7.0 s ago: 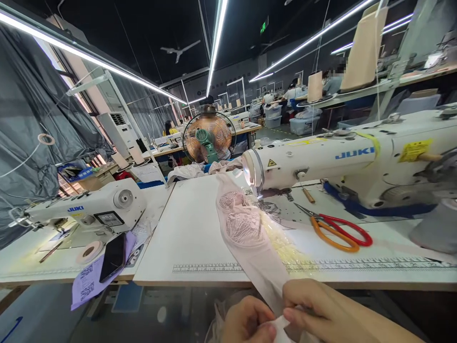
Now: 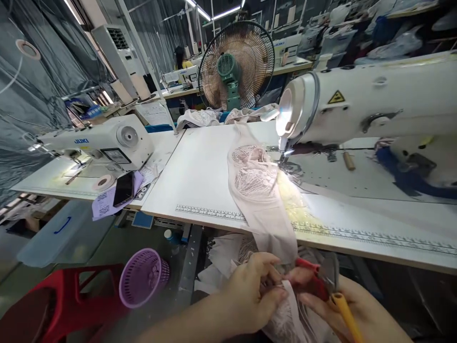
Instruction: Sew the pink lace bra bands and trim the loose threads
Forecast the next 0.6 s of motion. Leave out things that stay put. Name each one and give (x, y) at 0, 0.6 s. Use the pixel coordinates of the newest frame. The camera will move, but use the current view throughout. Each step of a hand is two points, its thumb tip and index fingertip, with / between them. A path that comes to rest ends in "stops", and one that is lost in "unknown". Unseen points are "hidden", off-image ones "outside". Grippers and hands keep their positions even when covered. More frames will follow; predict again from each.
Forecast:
red and orange scissors: (327, 291) (313, 279)
left hand: (283, 298)/(278, 263) (293, 309)/(280, 270)
right hand: (295, 293)/(293, 281) (283, 290)/(292, 285)

